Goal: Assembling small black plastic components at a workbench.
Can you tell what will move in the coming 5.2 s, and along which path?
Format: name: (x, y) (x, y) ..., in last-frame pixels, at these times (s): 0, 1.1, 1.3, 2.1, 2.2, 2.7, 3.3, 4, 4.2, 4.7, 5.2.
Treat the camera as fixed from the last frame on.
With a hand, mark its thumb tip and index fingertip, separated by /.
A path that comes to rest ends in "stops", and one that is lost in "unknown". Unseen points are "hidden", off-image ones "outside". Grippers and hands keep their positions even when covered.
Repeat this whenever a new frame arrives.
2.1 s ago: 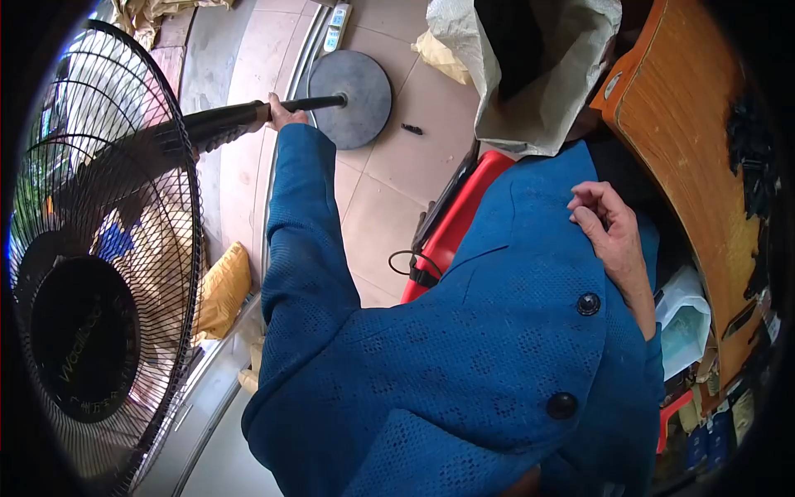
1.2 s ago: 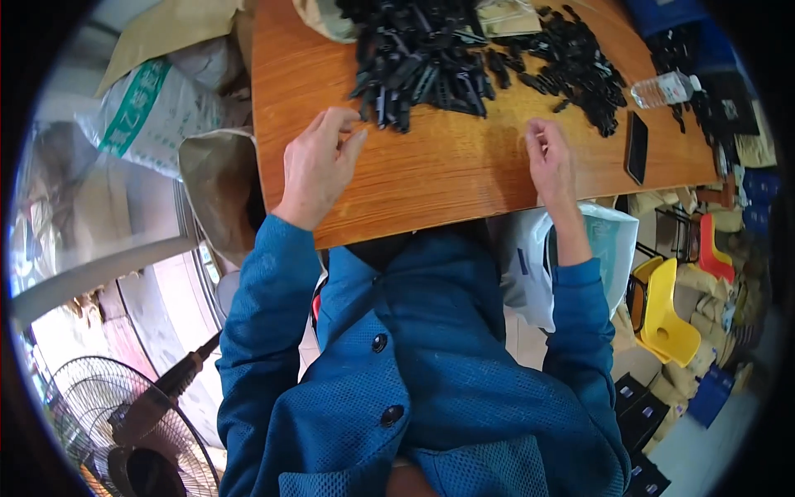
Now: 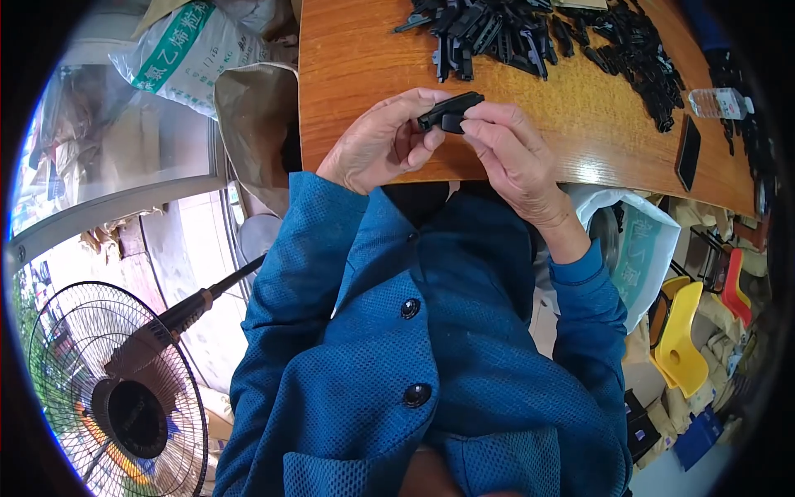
long black plastic part: (447, 107) (432, 104) (434, 98) (497, 84) (498, 82) (455, 69) (402, 60) (399, 95) (412, 98) hidden hidden
small black plastic clip piece: (453, 123) (448, 119) (448, 118) (505, 99) (505, 97) (461, 84) hidden hidden hidden hidden hidden
long black plastic part: hidden hidden hidden hidden hidden (470, 48) (425, 68) (438, 80) (437, 80) (430, 75) (319, 100)
small black plastic clip piece: hidden hidden hidden hidden hidden hidden (574, 65) (451, 82) (447, 83) (448, 81) hidden
left hand: (425, 93)/(450, 99) (440, 103)/(452, 92) (432, 99)/(441, 83) (502, 75)/(507, 74) (500, 72)/(507, 73) (448, 60)/(461, 62) (423, 63)/(410, 64) (428, 92)/(425, 63) (433, 94)/(434, 66) (443, 76)/(442, 65) (305, 98)/(309, 90)
right hand: (472, 138)/(471, 125) (457, 128)/(460, 112) (442, 132)/(464, 108) (493, 109)/(490, 105) (495, 104)/(492, 94) (521, 107)/(524, 97) (573, 75)/(573, 68) (456, 92)/(452, 86) (455, 94)/(459, 83) (453, 99)/(458, 75) (325, 113)/(332, 98)

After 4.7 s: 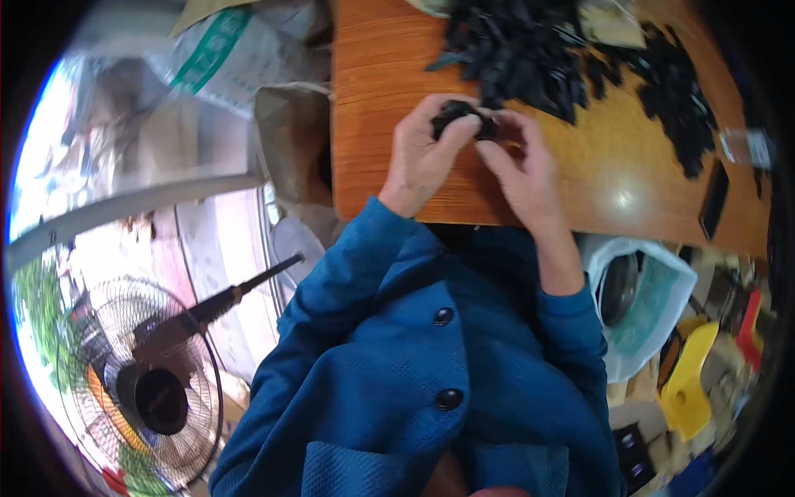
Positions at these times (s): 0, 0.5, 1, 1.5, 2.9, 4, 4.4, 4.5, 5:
long black plastic part: (462, 118) (355, 135) hidden hidden hidden hidden hidden hidden hidden
long black plastic part: hidden hidden hidden (474, 84) (475, 189) (452, 176) (467, 159) (470, 159) (476, 150)
small black plastic clip piece: hidden hidden hidden (626, 106) hidden (478, 173) (474, 167) (477, 167) (487, 162)
left hand: (474, 123)/(475, 110) (341, 133)/(346, 123) (346, 105)/(338, 90) (467, 107)/(455, 87) (454, 186)/(459, 172) (437, 179)/(436, 162) (464, 165)/(465, 147) (471, 169)/(473, 150) (478, 158)/(485, 136)
right hand: (483, 144)/(490, 119) (360, 149)/(368, 132) (648, 113)/(659, 108) (625, 115)/(629, 115) (481, 146)/(466, 132) (465, 183)/(463, 170) (482, 168)/(486, 166) (485, 169)/(488, 169) (486, 174)/(492, 153)

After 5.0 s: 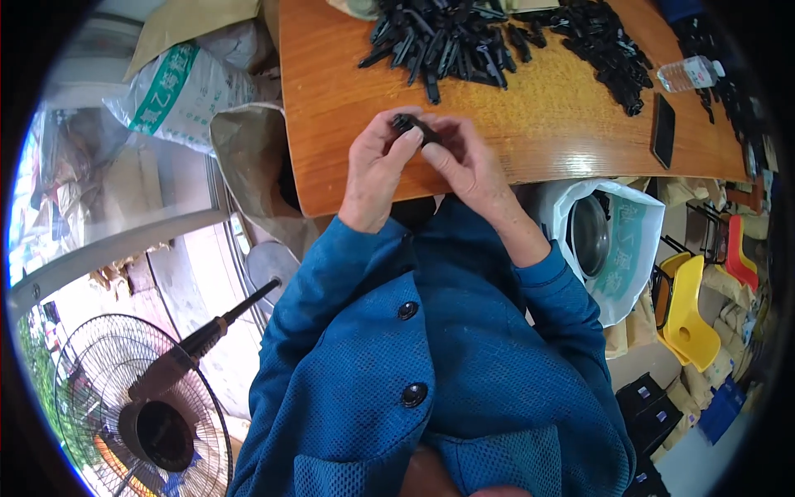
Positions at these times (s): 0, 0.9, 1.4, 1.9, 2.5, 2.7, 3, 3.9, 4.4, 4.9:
long black plastic part: (414, 128) (380, 94) hidden hidden hidden hidden hidden hidden hidden hidden
long black plastic part: (431, 87) (431, 87) (433, 109) (398, 115) (404, 120) (403, 120) (392, 112) (255, 178) hidden hidden
small black plastic clip piece: hidden (573, 50) (577, 50) (425, 118) (415, 120) (412, 121) (407, 122) hidden hidden hidden
long black plastic part: hidden hidden hidden hidden hidden hidden hidden hidden (375, 54) (394, 59)
small black plastic clip piece: hidden hidden hidden hidden hidden hidden hidden hidden (557, 50) (449, 87)
left hand: (416, 133)/(419, 113) (400, 86)/(402, 86) (410, 112)/(424, 97) (401, 105)/(401, 98) (418, 116)/(416, 102) (421, 120)/(416, 103) (404, 115)/(407, 100) (244, 139)/(233, 124) (381, 86)/(379, 77) (400, 82)/(387, 55)
right hand: (428, 147)/(430, 129) (574, 57)/(580, 46) (574, 55)/(575, 56) (440, 124)/(428, 118) (427, 130)/(420, 126) (425, 127)/(423, 127) (410, 131)/(412, 127) (592, 58)/(585, 40) (562, 57)/(563, 50) (459, 86)/(450, 73)

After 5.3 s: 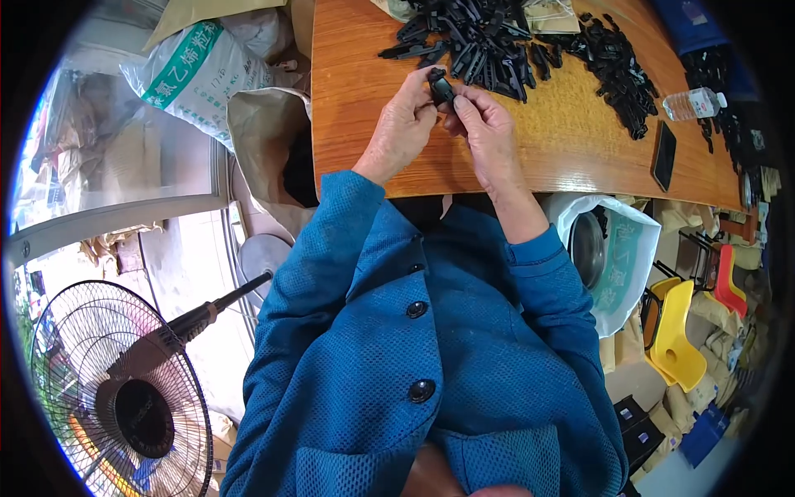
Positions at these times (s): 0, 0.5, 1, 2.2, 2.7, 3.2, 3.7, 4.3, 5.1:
long black plastic part: (437, 84) (436, 88) (455, 85) hidden (425, 140) (439, 150) (435, 160) (386, 152) (339, 168)
small black plastic clip piece: (446, 93) (455, 95) (465, 97) hidden hidden hidden hidden hidden hidden
long black plastic part: hidden hidden (445, 48) (414, 62) (449, 94) (457, 102) (452, 99) (397, 107) (343, 130)
small black plastic clip piece: hidden hidden hidden (564, 74) (533, 78) (479, 90) (460, 108) (409, 121) (359, 141)
left hand: (440, 105)/(439, 71) (449, 90)/(450, 87) (459, 83)/(465, 72) (404, 73)/(396, 66) (439, 94)/(443, 94) (449, 102)/(449, 93) (449, 113)/(452, 105) (388, 102)/(393, 91) (338, 130)/(335, 117)
right hand: (458, 98)/(448, 88) (457, 103)/(450, 96) (453, 106)/(452, 91) (564, 75)/(575, 74) (479, 89)/(487, 89) (481, 102)/(492, 100) (466, 120)/(468, 116) (402, 139)/(438, 100) (344, 148)/(361, 129)

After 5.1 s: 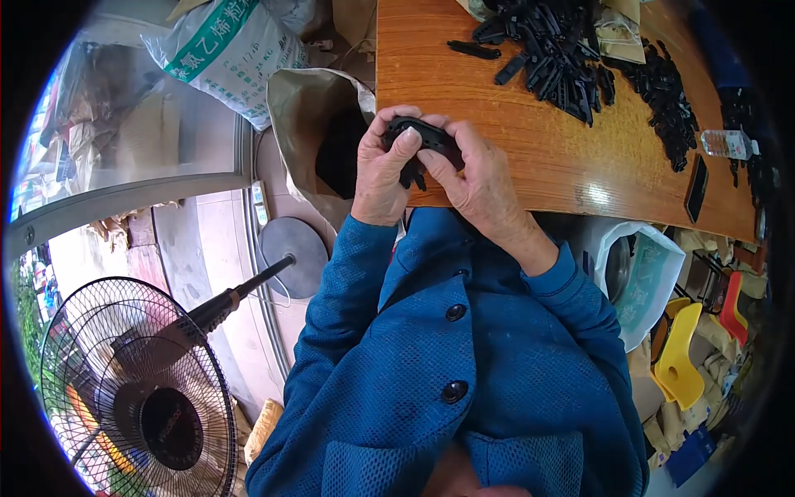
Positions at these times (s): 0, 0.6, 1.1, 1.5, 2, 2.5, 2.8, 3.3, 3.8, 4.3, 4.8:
long black plastic part: (412, 174) (413, 178) (309, 172) hidden hidden hidden hidden hidden hidden hidden hidden
long black plastic part: (422, 133) (418, 137) (316, 149) hidden hidden hidden hidden hidden hidden hidden hidden
long black plastic part: (475, 50) (475, 50) (475, 50) (475, 50) (457, 54) (489, 110) (487, 117) (487, 118) (521, 111) (496, 98) (475, 88)
small black plastic clip piece: hidden hidden hidden hidden (619, 95) (502, 109) (492, 123) (500, 132) (527, 128) hidden hidden
long black plastic part: (511, 68) (511, 68) (511, 68) (511, 68) (511, 68) (511, 68) (511, 68) (511, 68) (511, 68) (504, 63) (500, 81)
left hand: (417, 133)/(410, 116) (412, 139)/(408, 116) (312, 125)/(309, 113) (459, 63)/(467, 48) (451, 58)/(453, 52) (476, 98)/(486, 89) (478, 113)/(485, 105) (498, 120)/(498, 111) (522, 105)/(526, 97) (499, 76)/(488, 61) (498, 106)/(487, 82)
right hand: (421, 152)/(438, 134) (433, 147)/(435, 135) (607, 122)/(615, 109) (612, 88)/(612, 74) (617, 99)/(618, 87) (517, 119)/(502, 110) (501, 128)/(492, 121) (508, 138)/(513, 127) (511, 128)/(512, 123) (656, 130)/(656, 108) (612, 116)/(619, 111)

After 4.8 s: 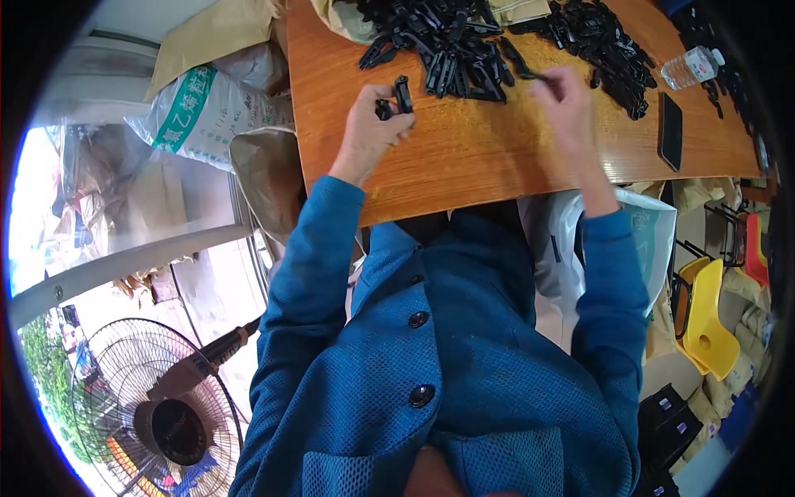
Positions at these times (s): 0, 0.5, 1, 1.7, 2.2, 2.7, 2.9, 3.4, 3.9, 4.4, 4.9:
long black plastic part: (383, 109) (381, 157) (360, 202) (294, 205) hidden hidden hidden hidden hidden hidden hidden
long black plastic part: (402, 94) (403, 117) (367, 142) (325, 164) (273, 181) hidden hidden hidden hidden hidden hidden
small black plastic clip piece: (542, 78) (416, 128) (390, 148) (338, 170) hidden hidden hidden hidden hidden hidden hidden
long black plastic part: hidden hidden hidden hidden hidden (435, 75) (430, 81) (416, 110) (386, 121) (387, 124) (402, 116)
small black plastic clip piece: hidden hidden hidden hidden hidden (591, 85) (583, 71) (411, 129) (399, 126) (407, 126) (415, 126)
left hand: (409, 118)/(394, 100) (419, 137)/(400, 110) (370, 138)/(373, 129) (312, 165)/(317, 150) (264, 170)/(256, 159) (434, 87)/(430, 70) (428, 96)/(420, 74) (399, 113)/(406, 104) (387, 133)/(387, 114) (398, 127)/(391, 112) (399, 114)/(401, 101)
right hand: (533, 86)/(539, 77) (426, 137)/(430, 124) (391, 156)/(396, 140) (330, 176)/(338, 164) (474, 118)/(495, 84) (603, 87)/(592, 72) (580, 78)/(578, 65) (426, 133)/(413, 118) (403, 135)/(399, 121) (402, 133)/(399, 130) (411, 135)/(424, 122)

